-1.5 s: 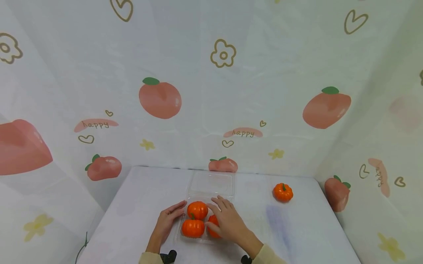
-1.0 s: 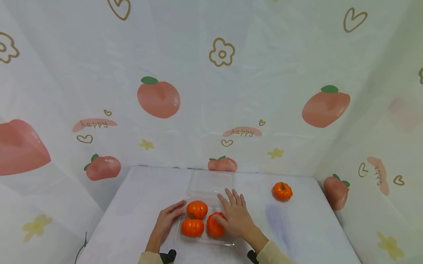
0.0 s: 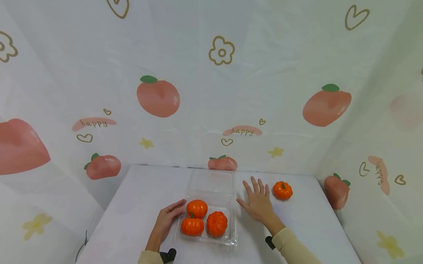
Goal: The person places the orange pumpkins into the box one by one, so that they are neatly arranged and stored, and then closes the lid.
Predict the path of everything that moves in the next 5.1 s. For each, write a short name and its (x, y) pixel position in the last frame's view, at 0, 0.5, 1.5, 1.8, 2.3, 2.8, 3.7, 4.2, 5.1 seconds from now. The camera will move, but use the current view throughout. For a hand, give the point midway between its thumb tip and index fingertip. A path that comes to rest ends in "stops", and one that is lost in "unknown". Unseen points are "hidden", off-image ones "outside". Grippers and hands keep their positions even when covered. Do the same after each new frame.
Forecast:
small orange pumpkin: (283, 191) (283, 191) (281, 189) (281, 190) (279, 190) (278, 192) (267, 190) (262, 186) (246, 187)
right hand: (240, 192) (252, 189) (279, 187) (282, 189) (282, 190) (278, 193) (266, 191) (260, 187) (244, 189)

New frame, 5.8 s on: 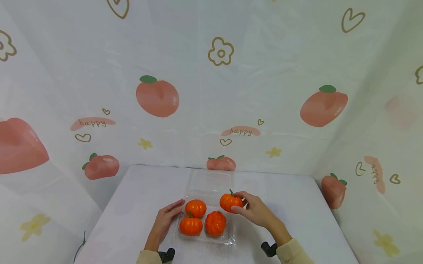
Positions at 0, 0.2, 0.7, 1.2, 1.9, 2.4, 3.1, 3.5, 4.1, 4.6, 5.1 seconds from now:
small orange pumpkin: (231, 202) (227, 209) (225, 219) (223, 226) (222, 223) (220, 230) (217, 230) stops
right hand: (230, 204) (227, 210) (222, 220) (221, 226) (220, 222) (219, 231) (220, 231) (219, 232) (226, 216) (233, 196) (233, 188)

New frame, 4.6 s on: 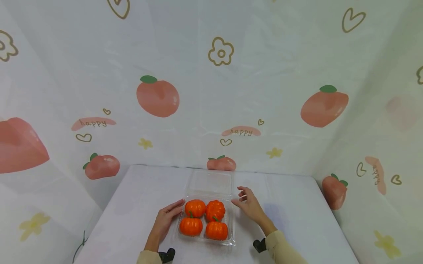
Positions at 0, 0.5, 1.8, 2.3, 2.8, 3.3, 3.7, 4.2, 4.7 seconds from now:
right hand: (233, 196) (233, 188) (231, 188) (231, 183) (232, 183) (233, 185) (233, 186) (233, 190) (234, 197)

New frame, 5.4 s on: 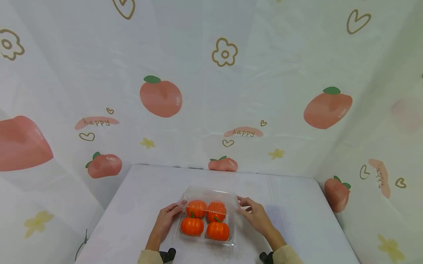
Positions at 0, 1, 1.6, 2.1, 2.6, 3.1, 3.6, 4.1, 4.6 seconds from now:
clear plastic box with hinged lid: (208, 217) (208, 219) (208, 219) (208, 219) (208, 217) (211, 205) (211, 199) (212, 194) (212, 192)
right hand: (234, 206) (235, 215) (234, 224) (234, 237) (231, 245) (231, 230) (231, 220) (232, 213) (233, 214)

